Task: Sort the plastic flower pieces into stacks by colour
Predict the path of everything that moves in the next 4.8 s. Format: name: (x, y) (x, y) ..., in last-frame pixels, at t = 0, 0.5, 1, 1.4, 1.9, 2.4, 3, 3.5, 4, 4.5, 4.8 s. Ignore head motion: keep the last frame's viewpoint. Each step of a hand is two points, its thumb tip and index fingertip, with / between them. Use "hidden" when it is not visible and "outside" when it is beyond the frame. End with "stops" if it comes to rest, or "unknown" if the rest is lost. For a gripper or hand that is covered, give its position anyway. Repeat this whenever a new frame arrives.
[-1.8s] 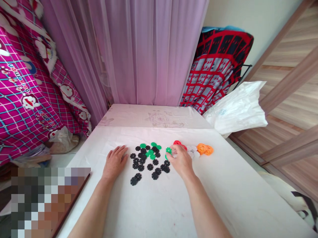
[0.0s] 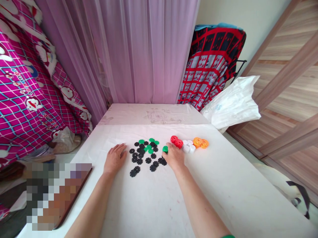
green plastic flower piece: (157, 143) (157, 143) (157, 143) (156, 142) (167, 145) (165, 149) hidden hidden hidden hidden hidden
green plastic flower piece: (152, 140) (152, 140) (152, 140) (152, 140) (152, 140) (152, 140) (150, 140) (158, 137) (166, 147) hidden hidden
right hand: (165, 152)/(166, 146) (165, 152)/(166, 146) (159, 144)/(157, 142) (157, 145)/(157, 143) (168, 148)/(167, 146) (167, 147)/(165, 145) (149, 140)/(152, 139) (158, 140)/(157, 137) (167, 150)/(165, 143) (156, 140)/(156, 140) (149, 141)/(149, 139)

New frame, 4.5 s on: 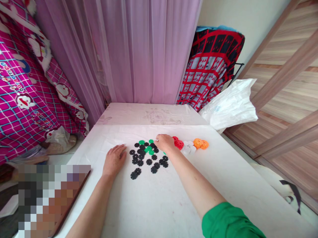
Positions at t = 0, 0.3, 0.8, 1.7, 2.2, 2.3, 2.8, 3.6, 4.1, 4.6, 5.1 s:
green plastic flower piece: (151, 141) (156, 141) (166, 139) hidden hidden hidden hidden hidden hidden hidden hidden
green plastic flower piece: (151, 153) (151, 153) (151, 153) (151, 153) (148, 157) (149, 158) (148, 158) (167, 148) hidden hidden hidden
green plastic flower piece: (149, 149) (149, 149) (149, 149) (149, 149) (149, 149) (149, 149) (149, 149) (149, 149) (149, 149) (149, 149) (171, 145)
right hand: (156, 141)/(157, 141) (149, 142)/(149, 139) (165, 142)/(164, 140) (161, 154)/(156, 153) (150, 160)/(149, 159) (149, 159)/(151, 158) (148, 159)/(150, 156) (168, 148)/(169, 147) (152, 148)/(151, 146) (148, 152)/(149, 147) (171, 147)/(171, 145)

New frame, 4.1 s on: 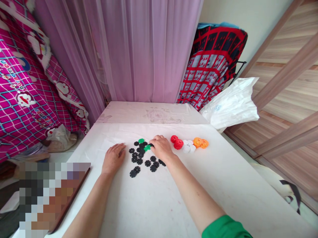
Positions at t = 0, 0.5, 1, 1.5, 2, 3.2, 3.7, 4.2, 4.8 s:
green plastic flower piece: (148, 147) (148, 147) (171, 144) (166, 148) (166, 148) hidden hidden hidden hidden
green plastic flower piece: (146, 148) (146, 148) (146, 148) (146, 148) (144, 148) (167, 147) hidden hidden hidden
right hand: (152, 147)/(150, 145) (147, 150)/(148, 146) (171, 146)/(170, 143) (165, 145)/(162, 144) (144, 151)/(145, 148) (170, 148)/(169, 145) (173, 157)/(168, 151) stops

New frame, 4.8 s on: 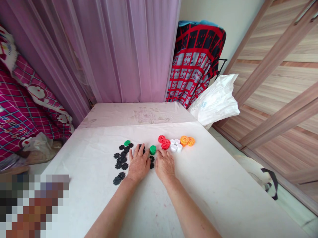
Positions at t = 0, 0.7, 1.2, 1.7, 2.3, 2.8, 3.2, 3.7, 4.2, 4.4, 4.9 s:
stack of green flower pieces: (153, 150) (154, 150) (160, 151) (162, 151) (162, 151) (164, 150) (167, 150) stops
left hand: (147, 159)/(149, 150) (145, 158)/(150, 152) (151, 158)/(157, 155) (139, 153)/(144, 148) (132, 159)/(136, 153) (133, 160)/(136, 156) stops
right hand: (158, 158)/(156, 152) (157, 163)/(153, 158) (162, 164)/(157, 159) (159, 161)/(156, 156) (162, 160)/(159, 155) (163, 159)/(159, 152) (167, 159)/(163, 156) (166, 159)/(162, 155) (167, 158)/(163, 154) (166, 161)/(162, 157) (166, 159)/(164, 158)

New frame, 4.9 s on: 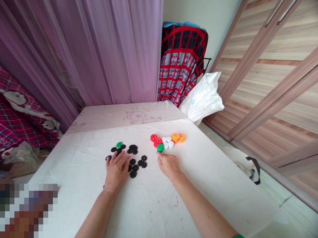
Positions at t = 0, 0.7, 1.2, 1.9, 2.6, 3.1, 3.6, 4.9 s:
green plastic flower piece: (119, 144) (119, 144) (119, 144) (119, 144) (119, 144) (118, 145) (141, 154) (160, 146)
bunch of black flower pieces: (132, 161) (132, 161) (132, 161) (132, 161) (119, 163) stops
left hand: (125, 161)/(130, 158) (125, 161)/(130, 158) (126, 161)/(130, 158) (118, 179)/(106, 163) (106, 155)/(109, 151) (93, 155)/(96, 152) (103, 154)/(105, 149) (110, 150)/(112, 146)
right hand: (159, 157)/(157, 157) (162, 157)/(159, 156) (160, 156)/(157, 154) (148, 166)/(148, 155) (132, 145)/(129, 143) (119, 148)/(119, 146) (142, 152)/(140, 152) (164, 144)/(164, 142)

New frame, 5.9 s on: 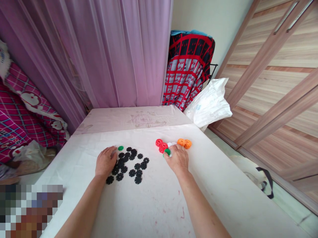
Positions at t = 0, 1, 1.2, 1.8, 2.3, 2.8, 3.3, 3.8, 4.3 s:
green plastic flower piece: (120, 148) (119, 150) (120, 149) (171, 148) (168, 151) stops
bunch of black flower pieces: (128, 165) (128, 165) (128, 165) (128, 165) (128, 165) (129, 166) (134, 165) (135, 157) (132, 159)
left hand: (115, 152)/(118, 149) (97, 150)/(95, 148) (98, 149)/(96, 147) (101, 150)/(99, 147) (101, 149)/(99, 147) (121, 160)/(118, 151) (141, 180)/(136, 161) (133, 162)/(132, 153) (131, 167)/(122, 155)
right hand: (167, 152)/(169, 149) (119, 151)/(122, 148) (120, 150)/(123, 146) (171, 151)/(171, 147) (168, 152)/(168, 148) (149, 176)/(148, 164) (151, 166)/(144, 159) (154, 165)/(148, 160) (142, 164)/(141, 159)

